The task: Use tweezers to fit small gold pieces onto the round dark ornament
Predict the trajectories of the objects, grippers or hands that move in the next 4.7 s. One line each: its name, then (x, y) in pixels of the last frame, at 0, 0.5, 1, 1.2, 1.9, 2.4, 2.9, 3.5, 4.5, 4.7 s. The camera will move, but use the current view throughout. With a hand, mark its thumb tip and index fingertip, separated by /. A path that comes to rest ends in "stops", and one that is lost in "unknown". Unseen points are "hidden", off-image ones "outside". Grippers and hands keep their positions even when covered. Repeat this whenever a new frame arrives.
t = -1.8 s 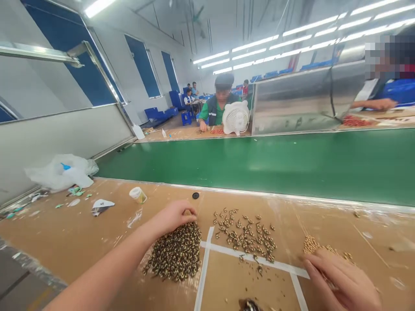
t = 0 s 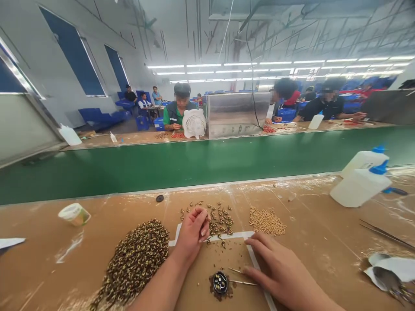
metal tweezers: (250, 280) (249, 270) (290, 265) (273, 261) (262, 276) (290, 252) (295, 240) (241, 213) (242, 211) (242, 215)
small dark and gold ornament: (208, 217) (217, 221) (225, 226) (224, 228) hidden hidden hidden hidden (219, 221) (220, 221)
left hand: (207, 210)/(206, 216) (208, 208)/(209, 218) (223, 222)/(226, 225) (223, 225)/(226, 225) (218, 219)/(222, 223) (219, 215)/(220, 215) (216, 212)/(216, 214) (218, 216)/(225, 227) (219, 216)/(220, 230) (219, 215)/(219, 231)
right hand: (249, 261)/(245, 248) (253, 273)/(258, 274) (285, 264)/(287, 272) (276, 264)/(276, 270) (258, 270)/(260, 283) (273, 243)/(272, 249) (281, 234)/(279, 236) (237, 214)/(235, 220) (231, 215)/(227, 221) (229, 220)/(225, 224)

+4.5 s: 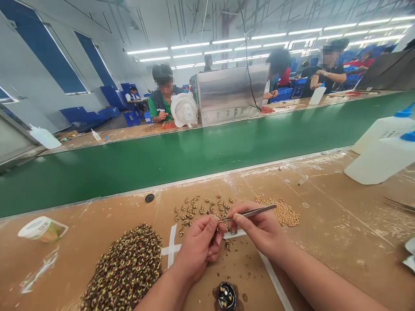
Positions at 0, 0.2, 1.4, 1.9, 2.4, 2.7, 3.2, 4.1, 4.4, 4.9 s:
metal tweezers: (250, 213) (251, 219) (248, 224) (233, 272) (231, 276) (241, 235) (249, 204) (250, 202) (250, 203) (247, 203)
small dark and gold ornament: (219, 222) (220, 222) (215, 215) (217, 215) (222, 218) (222, 218) (226, 222) (223, 220) stops
tiny gold piece: hidden hidden hidden hidden hidden (222, 267) (230, 215) (227, 213) (226, 215) (224, 216)
left hand: (218, 217)/(221, 232) (218, 216)/(220, 233) (214, 212)/(222, 217) (217, 215)/(219, 209) (219, 216)/(222, 211) (220, 217)/(221, 215) (225, 221)/(223, 220) (221, 218)/(220, 218) (224, 219)/(219, 220) (224, 219)/(217, 220)
right hand: (234, 215)/(229, 222) (232, 221)/(227, 227) (233, 231)/(231, 242) (221, 290)/(230, 301) (219, 293)/(229, 307) (231, 240)/(232, 255) (238, 201)/(238, 212) (239, 200)/(238, 209) (237, 202)/(235, 210) (235, 202)/(233, 210)

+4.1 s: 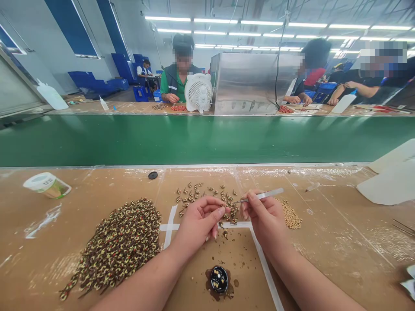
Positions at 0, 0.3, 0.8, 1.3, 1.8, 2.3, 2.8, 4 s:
metal tweezers: (259, 196) (258, 197) (256, 196) (256, 198) (257, 200) (261, 201) (255, 188) (264, 193)
small dark and gold ornament: (226, 208) (226, 210) (227, 208) (226, 207) (226, 207) (230, 208) (215, 200) (218, 206)
left hand: (226, 206)/(223, 206) (228, 207)/(221, 208) (229, 207)/(219, 208) (228, 207)/(218, 206) (227, 205)/(215, 204) (228, 206)/(217, 200) (214, 198)/(210, 196) (216, 202)/(216, 203)
right hand: (249, 192)/(244, 201) (246, 194)/(241, 202) (243, 193)/(238, 201) (242, 194)/(237, 202) (241, 196)/(237, 205) (246, 193)/(242, 204) (242, 186)/(244, 199) (256, 194)/(268, 205)

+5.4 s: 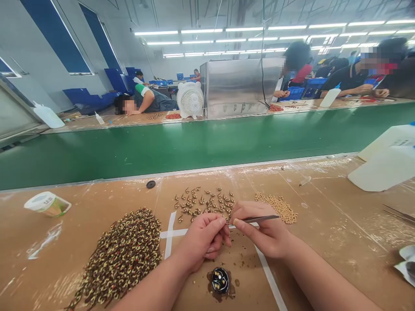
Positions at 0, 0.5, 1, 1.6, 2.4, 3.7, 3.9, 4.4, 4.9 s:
metal tweezers: (254, 220) (260, 208) (259, 209) (251, 206) (236, 216) (231, 259) (231, 259) (236, 239) (250, 199)
small dark and gold ornament: hidden hidden hidden hidden (142, 206) (214, 204) (214, 204) (217, 204) (223, 208)
left hand: (228, 218)/(226, 233) (226, 214)/(226, 228) (226, 215)/(227, 227) (176, 203)/(177, 203) (140, 213)/(142, 210) (213, 205)/(211, 201) (215, 206)/(211, 201) (218, 209)/(220, 201) (223, 207)/(228, 211)
right hand: (237, 223)/(235, 231) (241, 210)/(236, 219) (240, 210)/(237, 221) (238, 208)/(232, 218) (226, 219)/(221, 229) (218, 278)/(226, 288) (217, 278)/(227, 289) (225, 254)/(230, 266) (248, 191)/(246, 203)

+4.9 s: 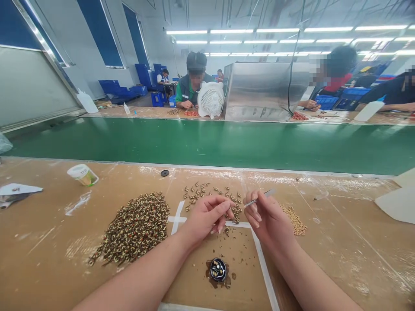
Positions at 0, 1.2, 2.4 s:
metal tweezers: (258, 199) (265, 196) (269, 198)
left hand: (230, 202)/(234, 207) (235, 209)/(226, 203) (234, 211)/(231, 205)

